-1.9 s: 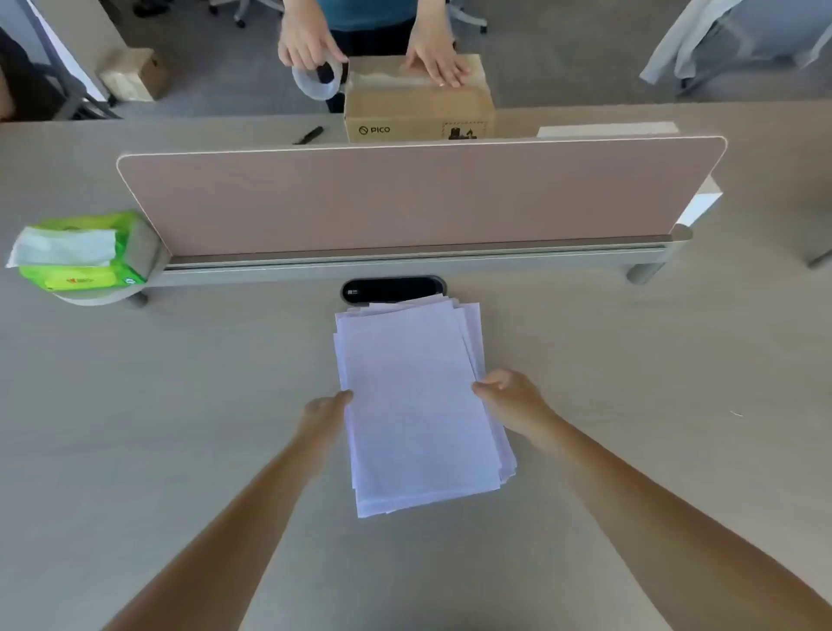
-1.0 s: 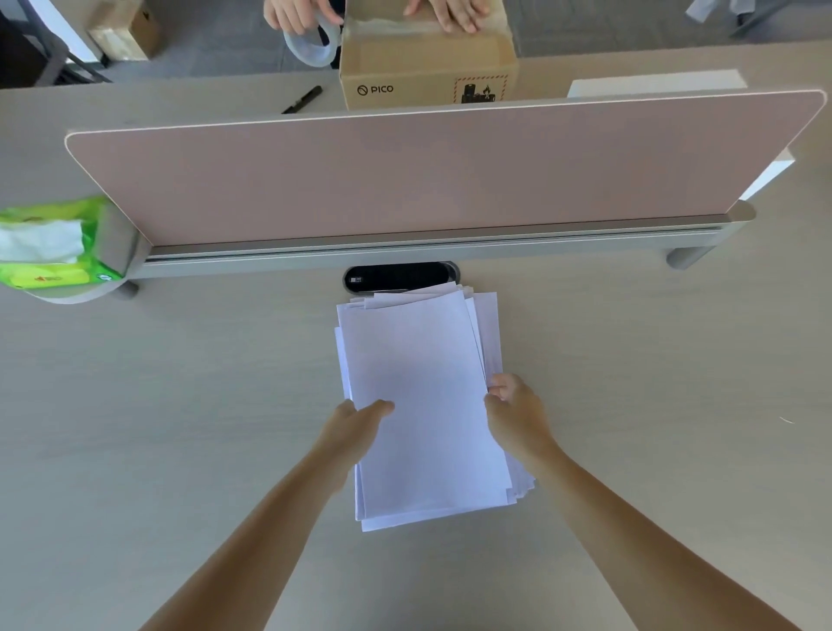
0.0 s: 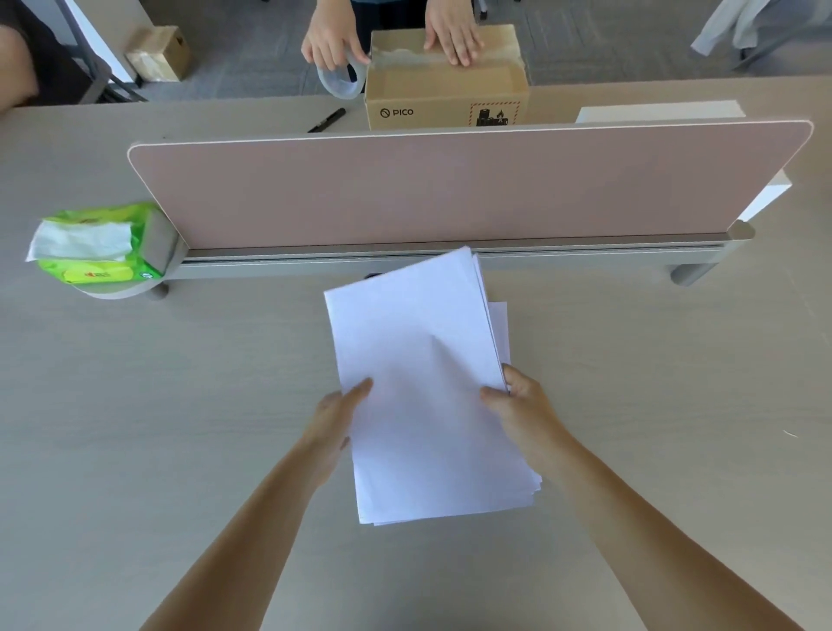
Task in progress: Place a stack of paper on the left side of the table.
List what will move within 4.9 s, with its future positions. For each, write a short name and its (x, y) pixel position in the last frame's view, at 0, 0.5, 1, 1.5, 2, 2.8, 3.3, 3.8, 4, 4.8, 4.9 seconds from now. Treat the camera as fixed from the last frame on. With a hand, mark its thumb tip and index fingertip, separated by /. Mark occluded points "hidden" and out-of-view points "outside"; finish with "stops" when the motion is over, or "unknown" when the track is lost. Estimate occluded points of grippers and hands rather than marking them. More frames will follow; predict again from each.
stack of white paper: (429, 390) (439, 461) (454, 580) (445, 598) (442, 578) (297, 624) outside outside outside outside outside
left hand: (377, 377)/(377, 388) (375, 487)/(367, 547) (400, 612)/(394, 562) (386, 623)/(386, 556) (391, 585)/(396, 576) outside outside outside outside outside outside
right hand: (481, 392)/(466, 377) (499, 459)/(497, 434) (503, 605)/(509, 561) (494, 606)/(494, 557) (483, 590)/(487, 548) (319, 531)/(316, 523) outside outside outside outside outside

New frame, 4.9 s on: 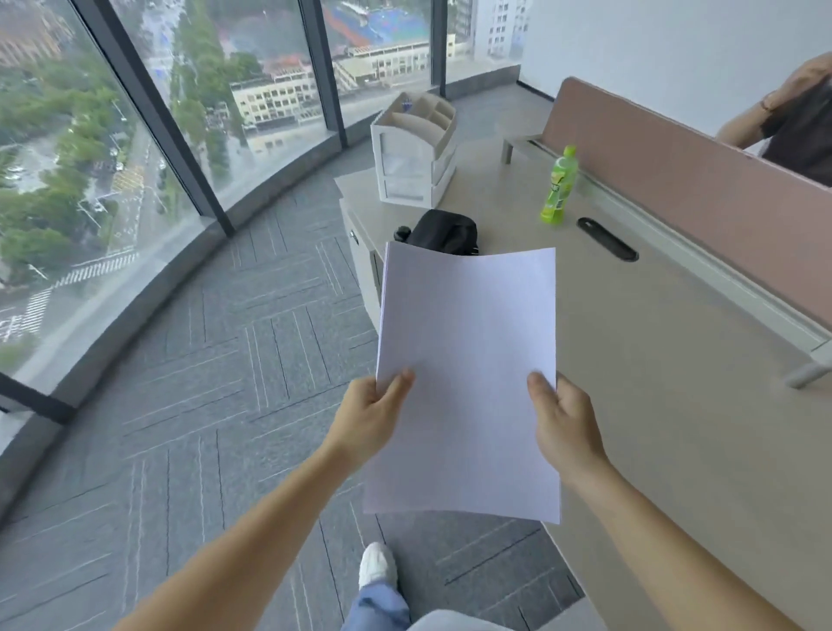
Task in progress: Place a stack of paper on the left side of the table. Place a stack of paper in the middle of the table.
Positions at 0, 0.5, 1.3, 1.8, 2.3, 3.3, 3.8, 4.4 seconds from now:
stack of white paper: (465, 383) (498, 254) (558, 255) (555, 256) (569, 251) (553, 272) stops
left hand: (409, 368)/(391, 416) (436, 253)/(409, 280) (522, 250)/(520, 251) (519, 240)/(516, 240) (543, 214)/(531, 228) (547, 238)/(533, 239) (553, 233)/(538, 231) (551, 229)/(551, 234)
right hand: (531, 375)/(545, 404) (530, 262)/(523, 272) (577, 240)/(586, 233) (574, 244)/(583, 238) (602, 237)/(599, 235) (595, 258)/(583, 285) (591, 253)/(575, 280) (622, 260)/(616, 267)

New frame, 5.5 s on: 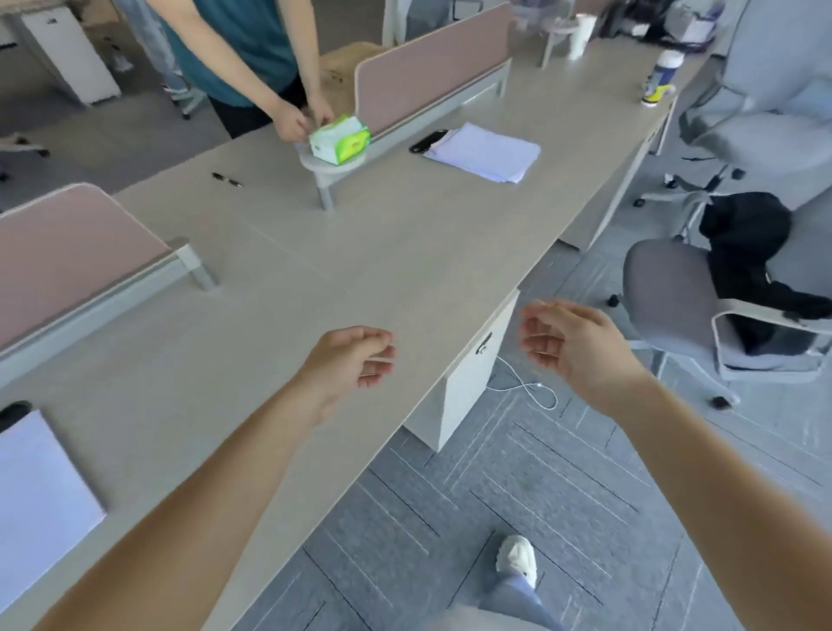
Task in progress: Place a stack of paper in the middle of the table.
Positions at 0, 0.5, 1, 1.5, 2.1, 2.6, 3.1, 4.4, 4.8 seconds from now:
stack of white paper: (486, 152) (486, 152) (486, 152) (486, 152) (486, 152) (488, 152) (486, 158) (505, 144) (509, 144)
left hand: (386, 339)/(395, 341) (549, 221)/(558, 220) (498, 124)/(503, 126) (477, 116)/(482, 118) (486, 134)/(486, 140) (478, 141)/(477, 153) (477, 149)/(477, 156) (504, 138)/(497, 134) (508, 130)/(492, 128)
right hand: (527, 309)/(519, 317) (672, 194)/(665, 200) (593, 101)/(588, 107) (548, 91)/(543, 98) (508, 115)/(506, 121) (494, 133)/(503, 124) (494, 137)/(493, 142) (526, 123)/(520, 127) (524, 120)/(510, 134)

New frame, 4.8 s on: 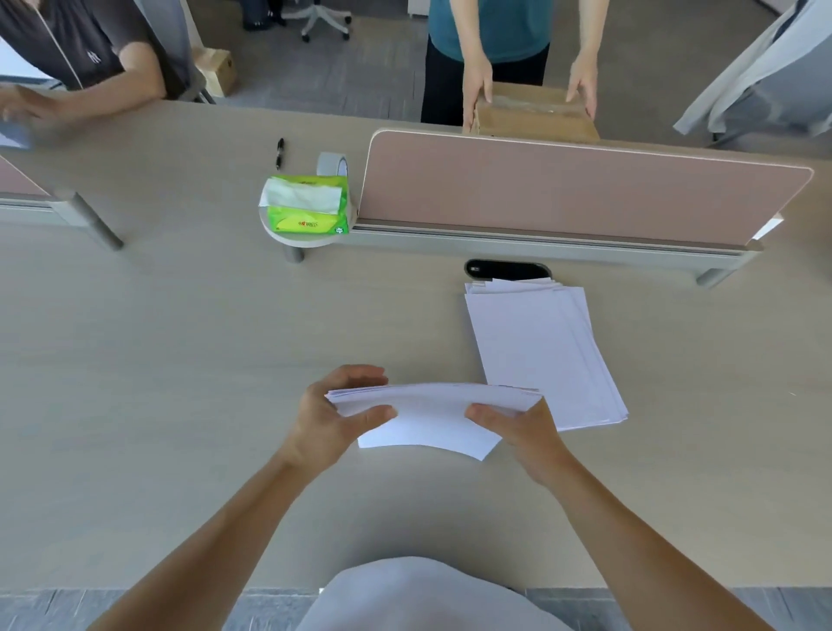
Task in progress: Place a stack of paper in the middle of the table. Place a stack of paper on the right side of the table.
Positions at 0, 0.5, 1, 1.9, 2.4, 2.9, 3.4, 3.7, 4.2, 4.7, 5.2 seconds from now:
stack of white paper: (429, 416) (410, 411) (415, 411) (408, 430) (249, 422) outside outside outside (72, 366) (149, 349) (141, 339)
left hand: (393, 411)/(385, 380) (379, 406)/(374, 387) (382, 409)/(377, 391) (353, 384)/(350, 381) (138, 411)/(149, 461) outside outside outside outside (51, 288)/(61, 303) outside
right hand: (462, 415)/(470, 396) (445, 417)/(449, 398) (451, 406)/(452, 390) (445, 367)/(445, 374) (289, 338)/(279, 330) outside outside outside (55, 309)/(53, 317) (139, 298)/(136, 303) (132, 306)/(139, 313)

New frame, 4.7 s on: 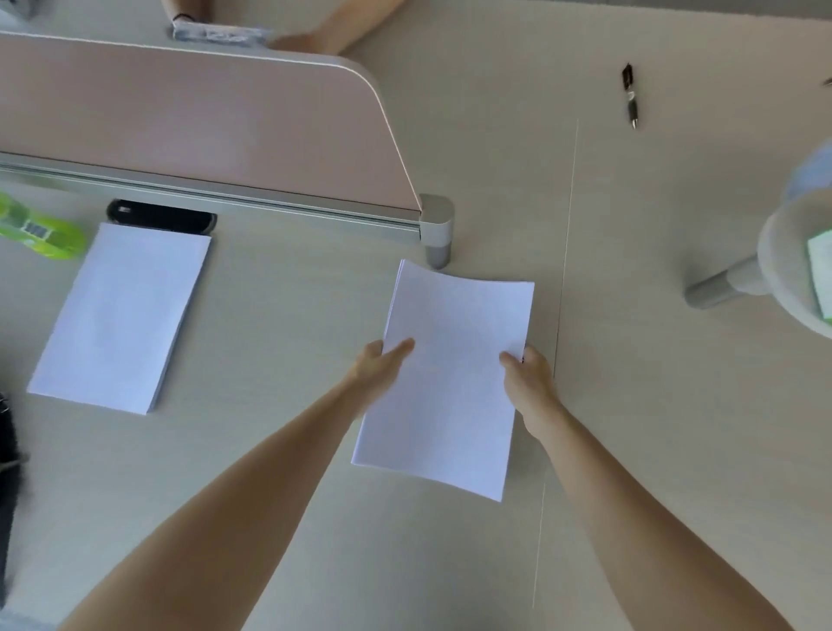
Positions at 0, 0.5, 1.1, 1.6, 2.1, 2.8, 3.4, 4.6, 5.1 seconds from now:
stack of white paper: (449, 377) (447, 375) (419, 360) stops
left hand: (410, 339)/(408, 351) (378, 356)/(367, 375) (315, 610)/(339, 566) outside unknown
right hand: (506, 356)/(503, 364) (519, 381)/(528, 392) outside outside unknown

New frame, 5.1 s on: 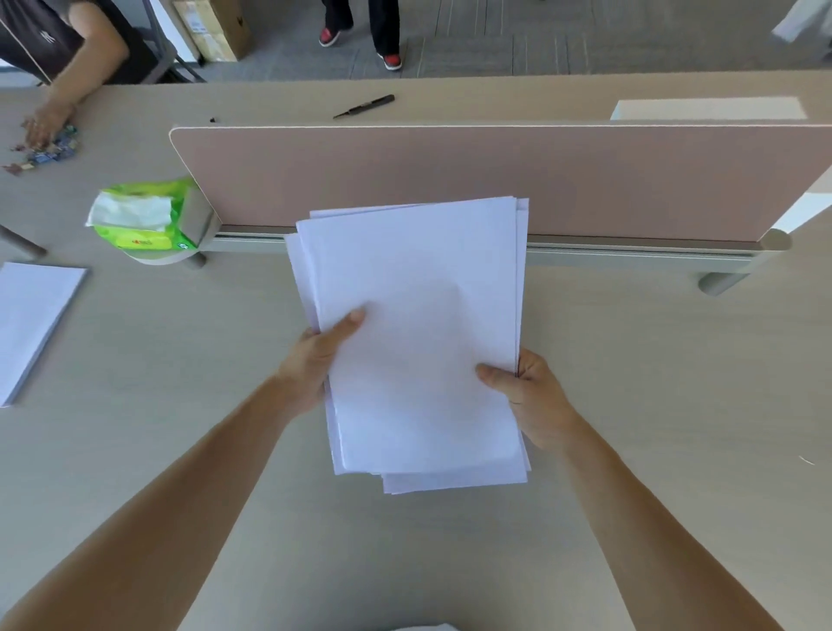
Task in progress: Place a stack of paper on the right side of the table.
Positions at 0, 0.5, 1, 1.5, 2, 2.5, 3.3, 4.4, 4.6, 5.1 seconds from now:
stack of white paper: (416, 338) (322, 363) (156, 465) (105, 527) (73, 523) (112, 518) (92, 510) (124, 506) (113, 515) (119, 508)
left hand: (371, 316)/(379, 317) (239, 393)/(241, 393) (88, 454)/(67, 456) (18, 519)/(60, 484) outside/(4, 500) (23, 529)/(54, 518) (45, 489)/(50, 482) (45, 510)/(92, 476) (29, 529)/(77, 461) (38, 512)/(75, 476)
right hand: (472, 372)/(464, 351) (371, 396)/(377, 379) (189, 484)/(216, 492) (101, 554)/(153, 516) (70, 545)/(129, 509) (139, 512)/(147, 491) (83, 513)/(105, 502) (109, 520)/(142, 500) (95, 533)/(146, 497) (113, 534)/(156, 492)

